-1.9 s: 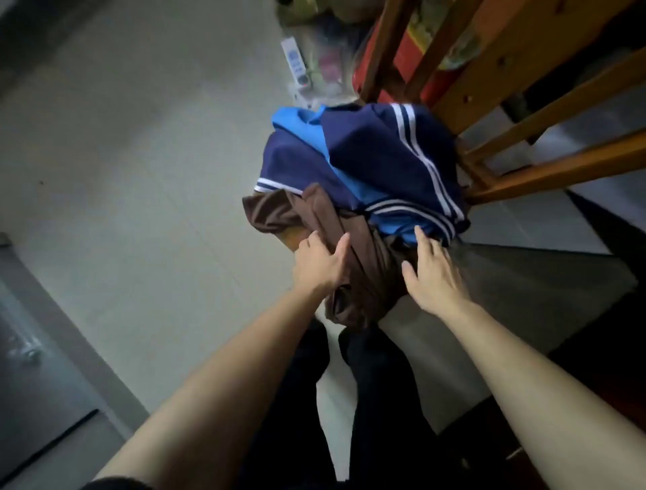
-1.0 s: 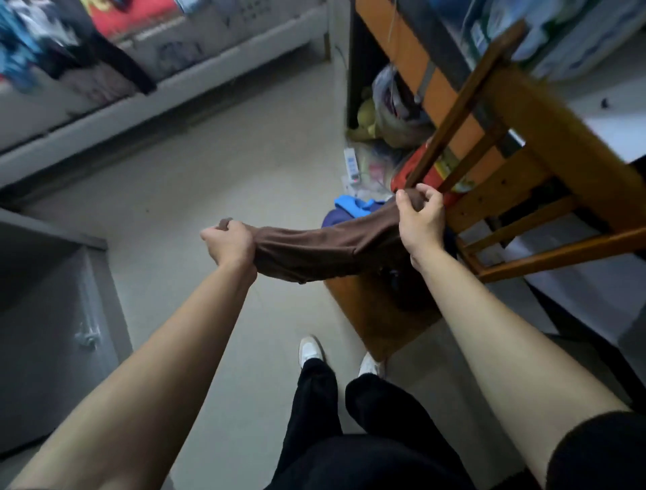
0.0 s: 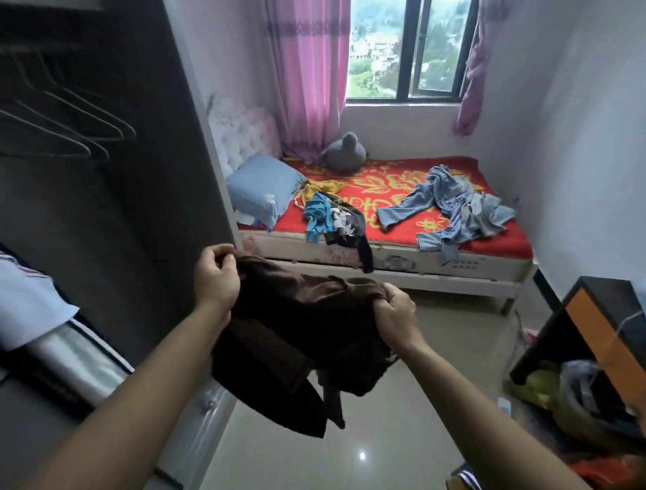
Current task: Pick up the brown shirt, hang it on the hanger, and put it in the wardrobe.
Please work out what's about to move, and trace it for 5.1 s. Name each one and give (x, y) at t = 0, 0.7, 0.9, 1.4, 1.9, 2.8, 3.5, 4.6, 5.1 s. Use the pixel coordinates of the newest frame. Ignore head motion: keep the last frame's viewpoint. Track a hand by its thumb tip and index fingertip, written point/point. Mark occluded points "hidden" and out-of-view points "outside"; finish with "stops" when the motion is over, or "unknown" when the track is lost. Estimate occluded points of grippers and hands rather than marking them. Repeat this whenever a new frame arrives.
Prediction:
brown long-sleeved shirt: (308, 328) (239, 333) (198, 299) (167, 226) (165, 241) (131, 216) (106, 210) (52, 235) (70, 249)
pink wire hanger: (35, 131) (35, 131) (35, 131) (35, 131) (35, 131) (35, 131) (35, 131) outside (89, 177)
left hand: (230, 257)/(234, 249) (163, 248)/(172, 246) (140, 232)/(154, 226) (105, 200)/(118, 199) (82, 221)/(85, 222) (87, 207)/(93, 202) (16, 181)/(22, 171) outside outside
right hand: (374, 296)/(364, 299) (281, 285)/(277, 287) (256, 265)/(255, 266) (186, 209)/(190, 215) (153, 188)/(159, 191) (111, 188)/(116, 189) (97, 170)/(103, 171) outside (84, 169)/(82, 166)

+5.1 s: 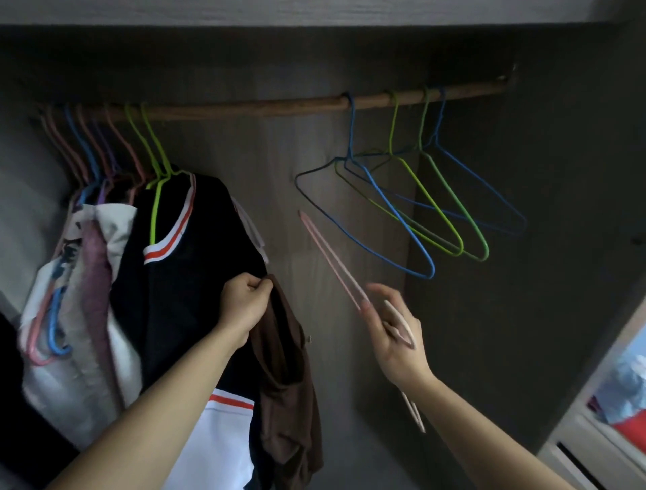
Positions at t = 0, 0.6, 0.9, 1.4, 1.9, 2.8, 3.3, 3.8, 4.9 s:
brown long-sleeved shirt: (286, 394) (313, 401) (345, 385) (344, 341) (355, 362) (368, 389) (353, 390) (365, 381) (338, 376)
pink wire hanger: (365, 308) (396, 379) (395, 372) (431, 327) (467, 314) (457, 325) (430, 327) (425, 293) (342, 273)
left hand: (266, 279)/(267, 291) (298, 301)/(296, 306) (349, 294)/(354, 299) (318, 262)/(302, 218) (328, 269)/(333, 279) (350, 290)/(359, 293) (371, 267)/(367, 281) (387, 247)/(369, 267) (304, 255)/(292, 254)
right hand: (363, 303)/(365, 293) (377, 342)/(387, 361) (368, 322)/(371, 342) (416, 274)/(402, 288) (459, 268)/(457, 273) (444, 288)/(443, 293) (428, 274)/(423, 286) (391, 337)/(402, 303) (432, 351)/(454, 313)

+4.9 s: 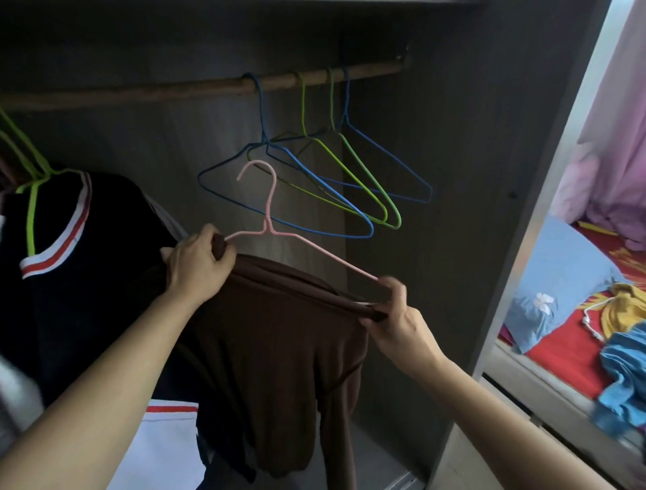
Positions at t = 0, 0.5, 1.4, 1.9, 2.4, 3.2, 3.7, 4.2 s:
brown long-sleeved shirt: (278, 359) (293, 345) (325, 370) (334, 361) (320, 344) (275, 267) (236, 287) (256, 288)
pink wire hanger: (271, 258) (274, 264) (317, 280) (323, 276) (322, 276) (245, 144) (207, 162) (216, 160)
left hand: (230, 245)/(217, 246) (292, 238)/(267, 249) (331, 273)/(307, 267) (266, 246)/(273, 263) (260, 249)/(265, 241) (153, 153)/(139, 84) (138, 151)/(130, 80) (179, 132)/(155, 111)
right hand: (363, 318)/(379, 280) (373, 293)/(373, 284) (355, 287)/(351, 270) (349, 260)/(345, 259) (352, 267)/(344, 269) (256, 134)/(248, 149) (213, 168)/(209, 177) (283, 186)/(278, 185)

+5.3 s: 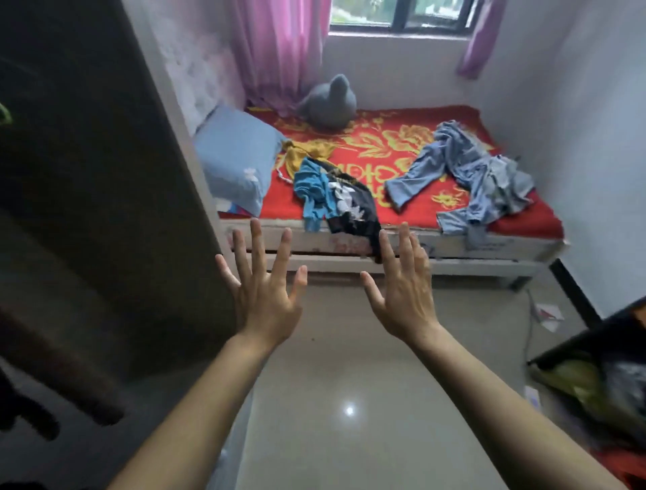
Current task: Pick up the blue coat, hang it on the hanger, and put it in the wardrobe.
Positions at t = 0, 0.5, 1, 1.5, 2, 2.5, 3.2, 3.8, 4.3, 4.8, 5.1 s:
blue coat with white stripes: hidden outside outside outside outside outside outside (229, 382) (158, 276) (111, 241) (28, 264)
left hand: (301, 269)/(285, 228) (645, 445)/(612, 377) outside outside outside outside (495, 380)/(490, 383) (153, 279)/(134, 286) (34, 214)/outside outside outside
right hand: (365, 276)/(386, 234) outside outside outside outside outside outside (289, 260)/(266, 242) (110, 182)/(135, 198) (1, 86)/(14, 90) outside

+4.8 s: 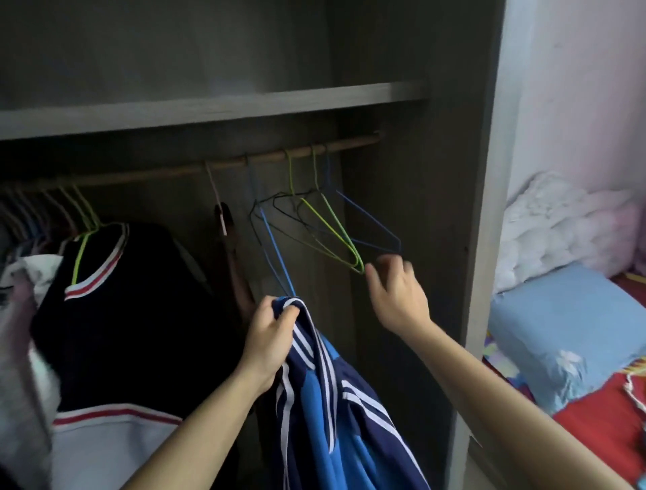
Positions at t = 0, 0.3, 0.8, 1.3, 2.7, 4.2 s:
blue coat with white stripes: (338, 409) (293, 387) (274, 379) (293, 391) (353, 474) (327, 459)
dark blue wire hanger: (348, 217) (348, 217) (338, 204) (339, 194) (407, 428) (424, 469)
left hand: (292, 306)/(292, 309) (290, 305)/(290, 310) (272, 298)/(272, 300) (284, 304)/(281, 309) (360, 378)/(351, 363) (339, 348)/(343, 345)
right hand: (368, 264)/(377, 262) (372, 227)/(392, 202) (364, 209)/(361, 208) (375, 195)/(362, 184) (388, 407)/(405, 410) (428, 450)/outside

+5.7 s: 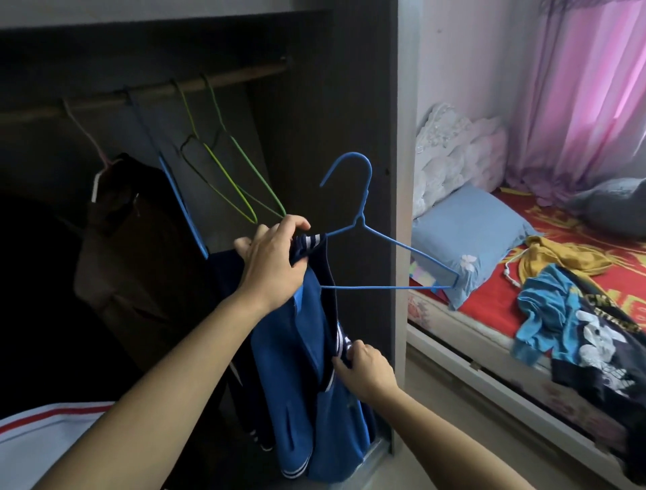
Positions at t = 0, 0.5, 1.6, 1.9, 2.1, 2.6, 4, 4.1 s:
blue coat with white stripes: (303, 369) (303, 368) (306, 352) (312, 339) (326, 346) (385, 339) (286, 235) (290, 241)
dark blue wire hanger: (358, 255) (285, 293) (291, 254) (300, 247) (322, 244) (351, 192) (265, 131) (266, 131)
left hand: (302, 255)/(306, 228) (237, 297)/(244, 275) (261, 259)/(259, 256) (265, 247)/(267, 242) (295, 249)/(298, 241) (322, 208)/(330, 199) (210, 134)/(195, 82) (204, 132)/(194, 85)
right hand: (338, 356)/(352, 358) (385, 279)/(386, 294) (341, 250)/(342, 211) (338, 246)/(359, 239) (353, 240)/(385, 248) (377, 178)/(406, 196) (285, 146)/(293, 141) (289, 156)/(297, 144)

